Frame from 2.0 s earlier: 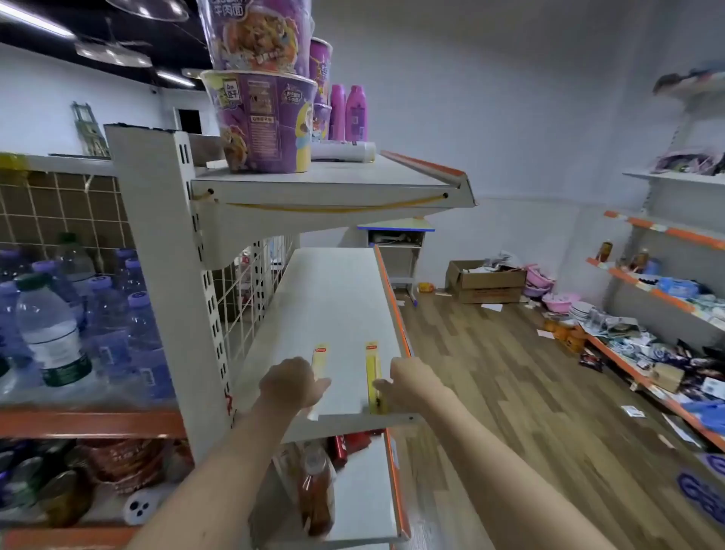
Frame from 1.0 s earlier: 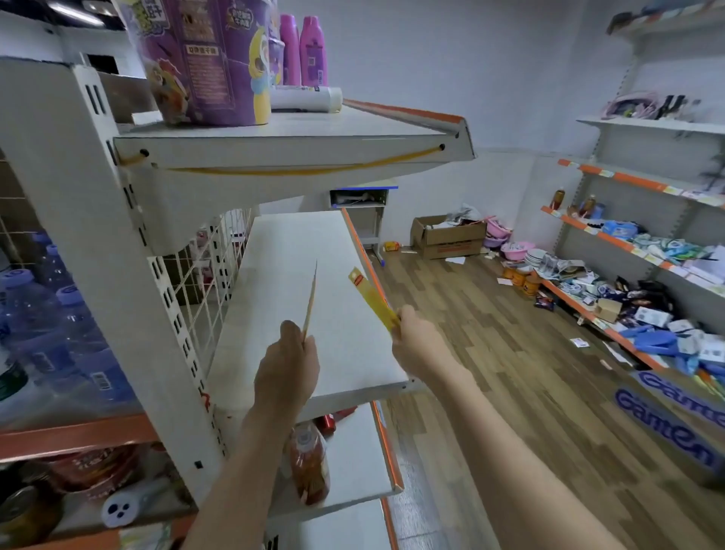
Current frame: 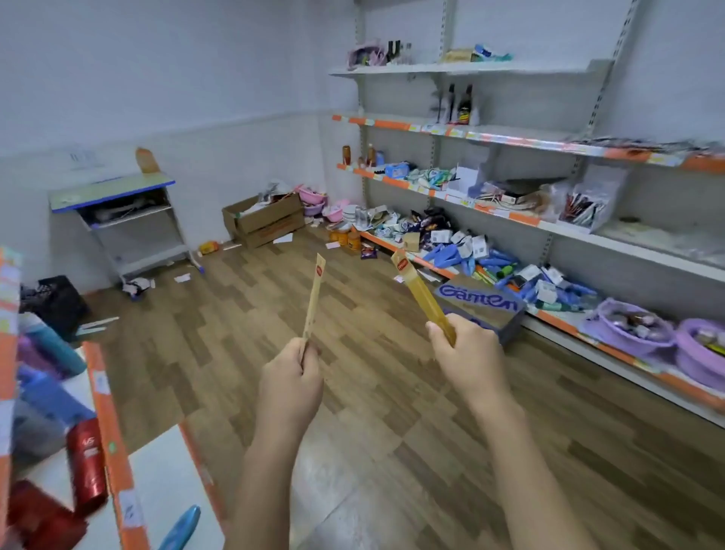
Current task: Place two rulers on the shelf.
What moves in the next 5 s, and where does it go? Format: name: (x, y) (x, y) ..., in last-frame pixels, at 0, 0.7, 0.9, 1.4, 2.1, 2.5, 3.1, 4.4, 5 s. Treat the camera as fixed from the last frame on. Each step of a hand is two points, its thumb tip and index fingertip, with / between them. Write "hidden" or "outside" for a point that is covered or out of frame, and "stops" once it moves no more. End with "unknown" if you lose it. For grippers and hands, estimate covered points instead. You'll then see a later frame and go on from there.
pale yellow packaged ruler: (313, 304) (425, 170) (465, 171) (538, 152) (602, 132) (670, 141) (714, 124) outside outside
bright yellow packaged ruler: (424, 297) (508, 188) (545, 178) (640, 154) (707, 147) outside outside outside outside
left hand: (306, 341)/(312, 358) (418, 188)/(417, 199) (457, 183)/(455, 195) (535, 160)/(527, 173) (599, 142)/(598, 151) (666, 149)/(661, 156) (718, 130)/(709, 144) outside outside
right hand: (428, 319)/(432, 342) (508, 200)/(507, 217) (544, 192)/(540, 206) (639, 169)/(637, 183) (700, 159)/(695, 169) outside outside outside outside

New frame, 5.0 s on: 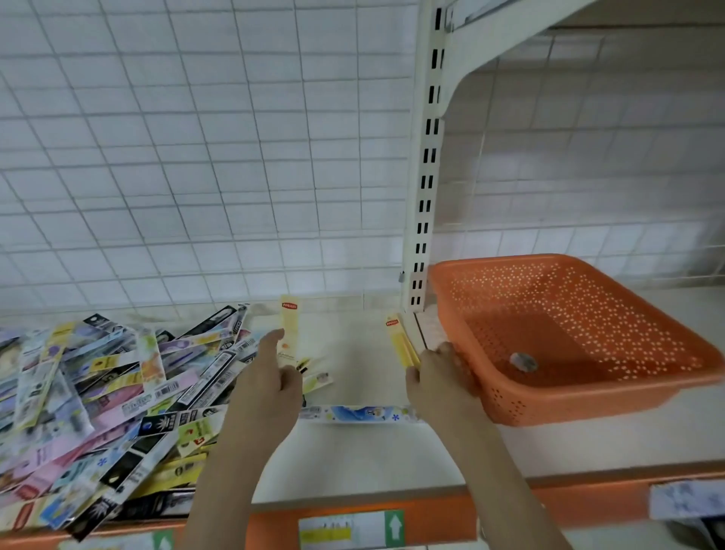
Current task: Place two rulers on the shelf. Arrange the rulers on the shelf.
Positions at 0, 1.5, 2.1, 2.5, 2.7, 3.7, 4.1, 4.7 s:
pale yellow packaged ruler: (289, 333) (394, 354) stops
bright yellow packaged ruler: (404, 348) (420, 357) stops
bunch of packaged rulers with blue patterned front: (360, 414) (352, 407) (349, 380) (327, 348) (302, 349) (253, 374) (287, 329) (296, 341)
bunch of packaged rulers with black front: hidden hidden hidden (52, 416) (52, 416) (52, 416) (52, 416) (120, 382)
left hand: (287, 366)/(286, 327) (205, 398)/(216, 397) (177, 407)/(187, 414) (107, 401)/(126, 396) (114, 393)/(134, 386) (88, 403)/(104, 393) (122, 391)/(133, 392) (170, 393)/(165, 395)
right hand: (412, 361)/(421, 363) (333, 401)/(342, 417) (321, 397)/(319, 400) (313, 396)/(315, 377) (309, 392)/(308, 359) (258, 379)/(269, 374) (297, 353)/(294, 336) (293, 354)/(308, 367)

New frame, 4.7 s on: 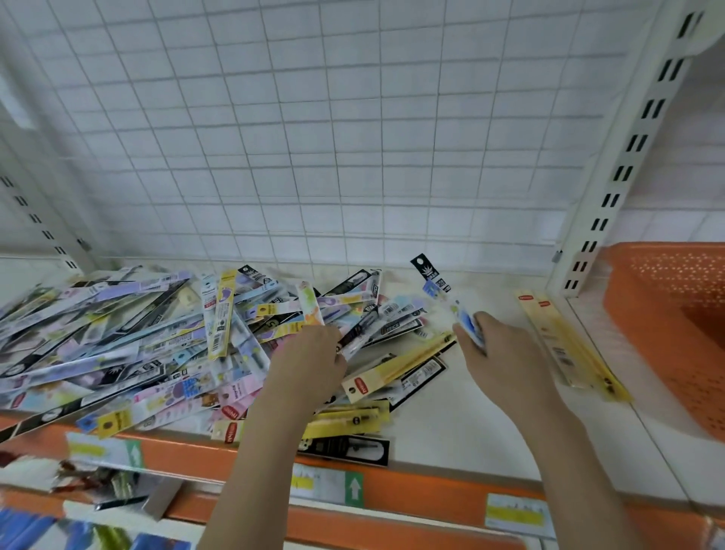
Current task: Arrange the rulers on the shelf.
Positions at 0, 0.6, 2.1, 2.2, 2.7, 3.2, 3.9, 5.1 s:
bunch of packaged rulers with blue patterned front: (458, 312) (441, 318) (420, 296) (426, 290) (439, 288) (433, 289) (330, 282) (422, 280)
bunch of packaged rulers with black front: (357, 330) (289, 332) (260, 332) (274, 328) (276, 265) (230, 238) (151, 249) (255, 257)
left hand: (338, 346)/(330, 347) (285, 332)/(299, 338) (292, 337)/(269, 314) (306, 348)/(272, 321) (308, 289)/(287, 314) (284, 256)/(289, 268) (231, 282)/(231, 287) (305, 290)/(283, 309)
right hand: (458, 324)/(477, 340) (452, 339)/(460, 343) (433, 321)/(441, 322) (437, 317)/(449, 321) (431, 311)/(459, 321) (430, 314)/(460, 324) (344, 301)/(350, 310) (416, 311)/(433, 287)

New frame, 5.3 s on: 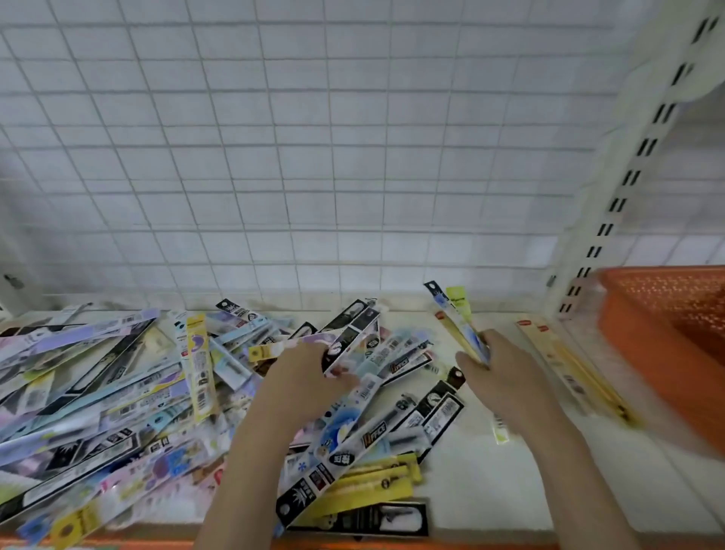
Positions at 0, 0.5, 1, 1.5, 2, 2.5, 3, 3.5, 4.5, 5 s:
bunch of packaged rulers with blue patterned front: (461, 328) (457, 333) (376, 344) (384, 339) (409, 328) (423, 315) (412, 323) (349, 326) (316, 304) (293, 309)
bunch of packaged rulers with black front: (348, 340) (343, 355) (285, 343) (273, 346) (284, 330) (275, 342) (252, 353) (171, 374) (189, 337) (176, 331)
left hand: (359, 368)/(332, 373) (344, 378)/(323, 398) (290, 364)/(284, 380) (282, 366)/(263, 322) (285, 363)/(284, 384) (291, 347)/(295, 383) (262, 372)/(270, 388) (198, 381)/(188, 404) (238, 344)/(193, 372) (202, 352)/(172, 364)
right hand: (459, 352)/(472, 361) (458, 350)/(482, 373) (393, 362)/(398, 373) (389, 358)/(398, 357) (415, 344)/(423, 343) (411, 341)/(410, 346) (428, 351)/(417, 332) (363, 348)/(377, 357) (342, 324)/(347, 320) (293, 326)/(319, 321)

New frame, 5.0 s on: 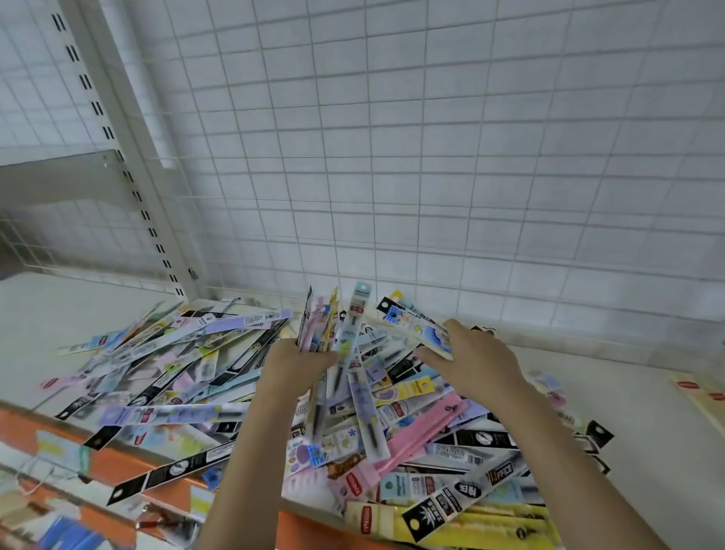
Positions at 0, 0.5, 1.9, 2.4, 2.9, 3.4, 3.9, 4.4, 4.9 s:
bunch of packaged rulers with blue patterned front: (419, 329) (376, 325) (460, 288) outside (712, 378) (714, 370) outside outside outside
bunch of packaged rulers with black front: (319, 335) (290, 332) (336, 301) (454, 308) (623, 405) (589, 393) (705, 425) (682, 440) (682, 440)
left hand: (337, 357)/(316, 363) (314, 342)/(299, 358) (343, 305)/(347, 316) (503, 319)/(485, 343) (668, 440)/(658, 455) (640, 419)/(613, 424) outside/(704, 425) (681, 420)/(634, 388) (553, 407)/(533, 384)
right hand: (418, 346)/(443, 345) (395, 349)/(402, 356) (454, 313)/(466, 320) (683, 346)/(706, 364) (665, 406)/(680, 402) (706, 409)/outside outside outside outside

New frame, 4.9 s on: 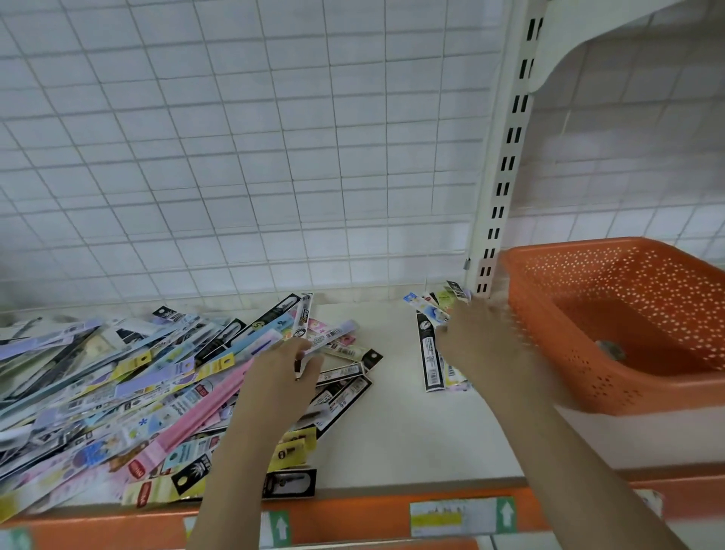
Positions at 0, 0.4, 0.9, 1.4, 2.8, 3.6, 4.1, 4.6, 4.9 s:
bunch of packaged rulers with blue patterned front: (449, 323) (446, 314) (462, 337) stops
bunch of yellow and black packaged rulers: (198, 476) (198, 476) (198, 476) (198, 476) (211, 437) (210, 423) (261, 339) (386, 314) (413, 335)
left hand: (317, 345)/(311, 331) (287, 367)/(283, 362) (203, 386)/(204, 372) (107, 407)/(117, 400) (109, 411)/(119, 400) (137, 405)/(144, 393) (139, 409)/(144, 400) (210, 389)/(217, 383) (259, 388)/(261, 388)
right hand: (447, 324)/(457, 319) (433, 336)/(446, 323) (352, 355)/(348, 346) (250, 419)/(240, 396) (249, 443)/(263, 434) (211, 473)/(251, 433) (273, 356)/(280, 352) (365, 315)/(372, 327) (384, 339)/(399, 370)

